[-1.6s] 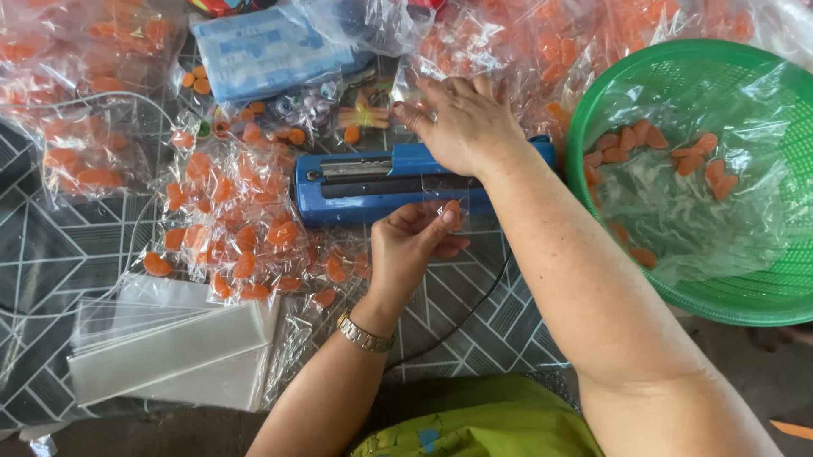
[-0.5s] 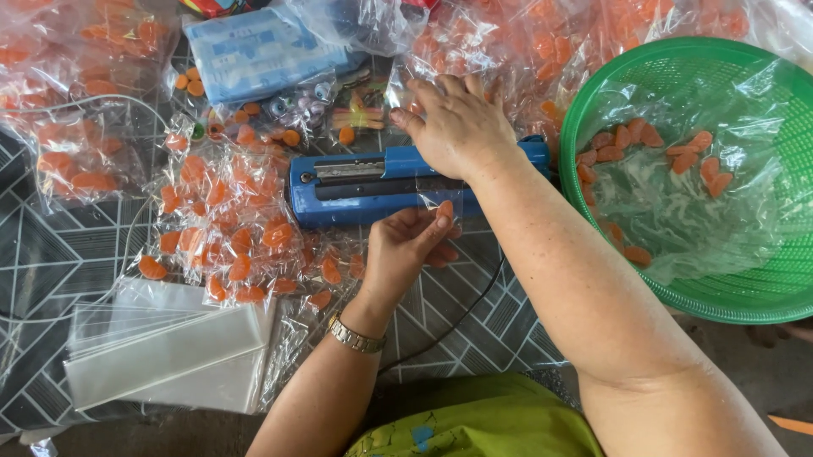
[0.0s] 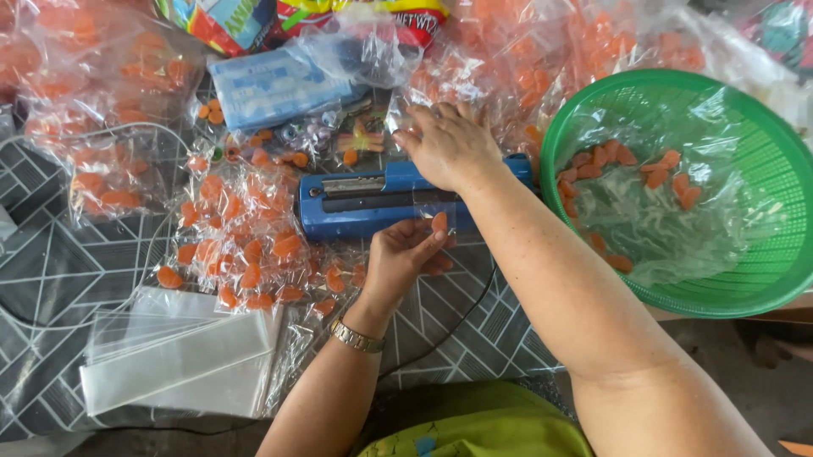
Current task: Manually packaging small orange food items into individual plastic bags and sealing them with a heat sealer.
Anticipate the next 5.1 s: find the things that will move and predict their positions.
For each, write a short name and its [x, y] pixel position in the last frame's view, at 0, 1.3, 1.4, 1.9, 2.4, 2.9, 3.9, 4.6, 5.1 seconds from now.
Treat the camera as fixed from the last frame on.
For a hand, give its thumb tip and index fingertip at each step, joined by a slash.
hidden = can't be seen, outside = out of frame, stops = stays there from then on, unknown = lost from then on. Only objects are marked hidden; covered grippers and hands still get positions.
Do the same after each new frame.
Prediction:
blue heat sealer arm: [422, 175] [444, 155] stops
long clear plastic bag with candy: [436, 218] [426, 218] [434, 216] [443, 196] [418, 232] [429, 270] [432, 272] [427, 293] [430, 300]
orange candy slice: hidden hidden hidden hidden hidden hidden [557, 198] [437, 270] [427, 276]
left hand: [447, 232]/[441, 225] [442, 228]/[441, 224] [437, 224]/[440, 223] [431, 182]/[444, 190] [411, 230]/[420, 212] [424, 256]/[423, 249] [448, 264]/[447, 242] [436, 273]/[433, 245] [441, 324]/[447, 308]
right hand: [395, 132]/[413, 115] [440, 224]/[410, 186] [466, 215]/[448, 176] [469, 229]/[452, 215] [440, 320]/[435, 311] [499, 328]/[507, 291] [555, 201]/[553, 193] [451, 276]/[444, 252] [442, 288]/[443, 290]

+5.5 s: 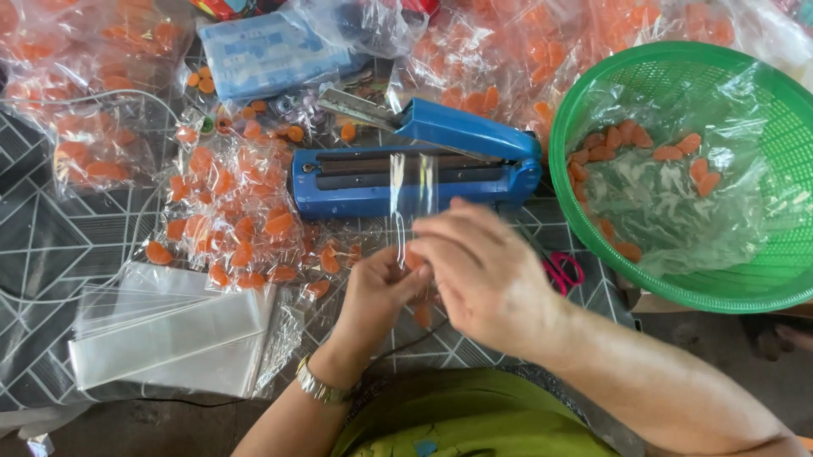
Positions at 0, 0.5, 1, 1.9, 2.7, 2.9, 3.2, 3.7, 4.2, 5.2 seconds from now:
blue heat sealer arm: [447, 127] [447, 127] [422, 131] [415, 155] [415, 153] [415, 154] [418, 144] [447, 123] [447, 123] [423, 128]
long clear plastic bag with candy: [414, 228] [418, 222] [424, 203] [428, 213] [428, 211] [429, 212] [428, 212] [427, 208] [422, 205] [429, 214]
orange candy slice: [414, 258] [416, 216] [418, 181] [423, 184] [423, 184] [424, 184] [423, 183] [424, 185] [425, 188] [426, 196]
left hand: [430, 271]/[429, 278] [427, 211]/[431, 215] [428, 193]/[435, 200] [443, 216]/[439, 202] [441, 211]/[441, 206] [442, 213]/[442, 204] [438, 207]/[438, 202] [432, 204]/[434, 197] [431, 202]/[437, 197] [432, 210]/[437, 205]
right hand: [421, 252]/[413, 247] [398, 250]/[400, 171] [394, 71]/[415, 28] [378, 104]/[401, 68] [382, 107]/[400, 75] [383, 106]/[400, 77] [393, 91]/[404, 67] [460, 192]/[432, 158] [430, 204]/[401, 156] [411, 67]/[416, 42]

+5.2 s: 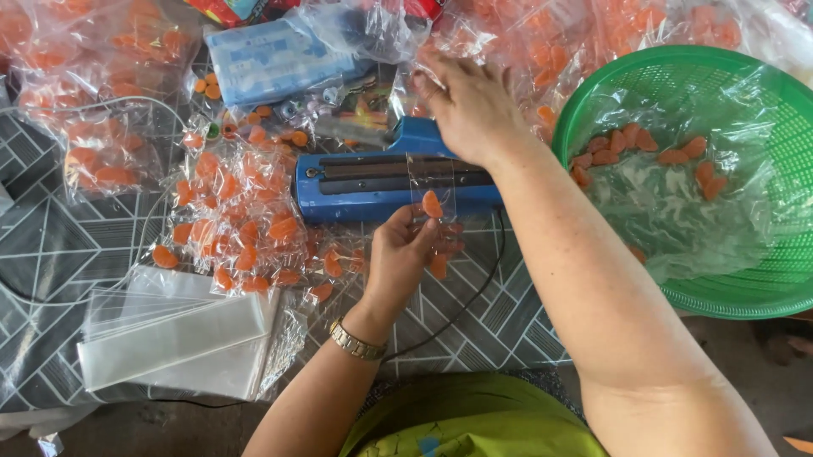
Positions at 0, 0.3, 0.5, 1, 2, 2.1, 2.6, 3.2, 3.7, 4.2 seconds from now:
blue heat sealer arm: [429, 137] [422, 152] [421, 159] [420, 161] [427, 142] [431, 138] [453, 136] stops
long clear plastic bag with candy: [434, 222] [436, 227] [437, 228] [437, 227] [436, 225] [437, 225] [438, 225] [435, 227] [440, 220] [432, 290]
orange candy slice: [432, 204] [433, 202] [434, 203] [434, 203] [434, 205] [434, 204] [435, 205] [429, 207] [436, 202] [431, 287]
left hand: [438, 218]/[443, 213] [439, 216]/[444, 213] [439, 217]/[444, 216] [442, 220]/[444, 216] [445, 217]/[446, 214] [447, 218]/[448, 210] [440, 220]/[442, 210] [445, 224]/[446, 216] [443, 221]/[441, 212] [421, 232]/[426, 224]
right hand: [417, 78]/[422, 52] [408, 99]/[425, 65] [404, 104]/[422, 75] [407, 110]/[418, 81] [412, 87]/[432, 62] [437, 78]/[450, 53] [465, 216]/[444, 173] [439, 214]/[416, 171] [469, 239]/[464, 214] [445, 320]/[441, 290]

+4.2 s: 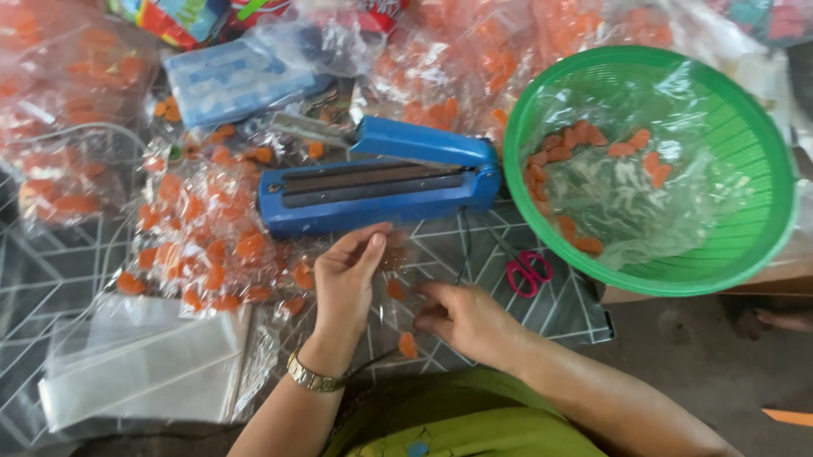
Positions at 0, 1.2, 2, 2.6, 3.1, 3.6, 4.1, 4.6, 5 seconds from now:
long clear plastic bag with candy: [398, 292] [396, 290] [391, 286] [393, 288] [391, 293] [399, 285] [396, 252] stops
orange candy slice: [395, 289] [394, 285] [391, 284] [392, 284] [386, 291] [397, 287] [399, 261] stops
orange candy slice: hidden [528, 170] [446, 223] [395, 255] [391, 262] [396, 242] [392, 205] stops
left hand: [380, 236]/[386, 228] [393, 252]/[390, 220] [396, 248]/[391, 221] [387, 249]/[386, 231] [386, 250]/[386, 252] [408, 249]/[400, 241] [401, 213]/[399, 213] [391, 212]/[393, 218] [390, 207]/[391, 213]
right hand: [413, 321]/[408, 292] [535, 171]/[533, 160] [397, 231]/[391, 229] [403, 248]/[403, 220] [389, 251]/[386, 247] [394, 225]/[394, 224] [402, 224]/[391, 209] [367, 261]/[374, 182] [406, 201]/[389, 173]

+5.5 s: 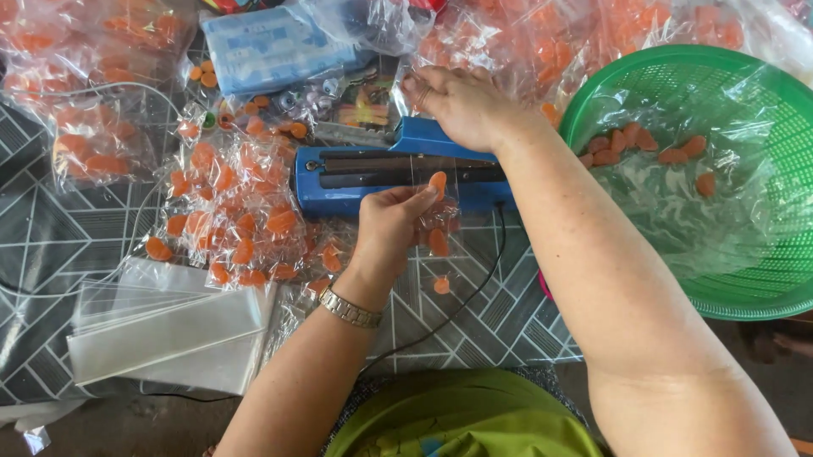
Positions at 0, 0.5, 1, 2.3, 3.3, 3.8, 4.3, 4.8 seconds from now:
blue heat sealer arm: [432, 136] [425, 148] [428, 154] [426, 155] [460, 134] stops
long clear plastic bag with candy: [438, 231] [440, 233] [443, 237] [442, 240] [440, 231] [438, 229] [440, 220] [445, 283]
orange candy slice: [437, 184] [439, 185] [441, 186] [440, 189] [440, 182] [435, 185] [450, 182] [455, 261]
left hand: [436, 189]/[443, 198] [439, 190]/[442, 197] [453, 205]/[451, 206] [455, 206]/[457, 215] [438, 193]/[445, 207] [442, 193]/[446, 207] [454, 195]/[448, 191] [463, 272]/[463, 255]
right hand: [407, 81]/[419, 64] [398, 97]/[413, 87] [403, 106]/[429, 128] [417, 108]/[432, 123] [479, 213]/[449, 162] [460, 190]/[424, 155] [517, 199]/[504, 186] [470, 255]/[467, 236]

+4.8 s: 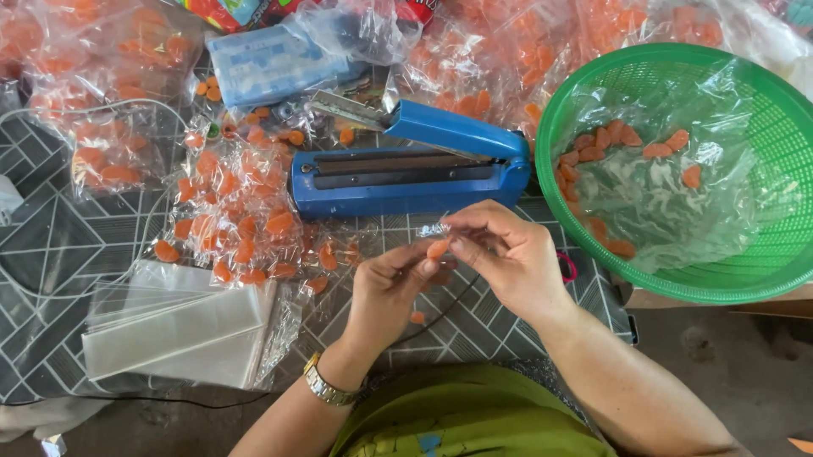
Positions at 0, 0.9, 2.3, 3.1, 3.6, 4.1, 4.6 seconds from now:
long clear plastic bag with candy: [428, 270] [395, 264] [439, 293] [429, 289] [425, 278] [421, 294] [435, 305]
pink-handled scissors: [564, 265] [547, 285] [489, 331] [477, 316] [473, 291] [497, 265] [497, 337]
orange candy slice: hidden hidden hidden hidden hidden [426, 258] [448, 273]
orange candy slice: [437, 249] [399, 242] [456, 276] [449, 266] [444, 253] [439, 240] [439, 240]
left hand: [446, 260]/[447, 244] [402, 280]/[405, 233] [443, 310]/[470, 270] [434, 303]/[459, 258] [447, 281]/[440, 240] [416, 315]/[437, 266] [433, 328]/[458, 281]
right hand: [451, 242]/[447, 224] [548, 309]/[558, 281] [485, 354]/[475, 324] [466, 340]/[458, 311] [442, 314]/[454, 252] [477, 286]/[476, 236] [488, 380]/[469, 340]

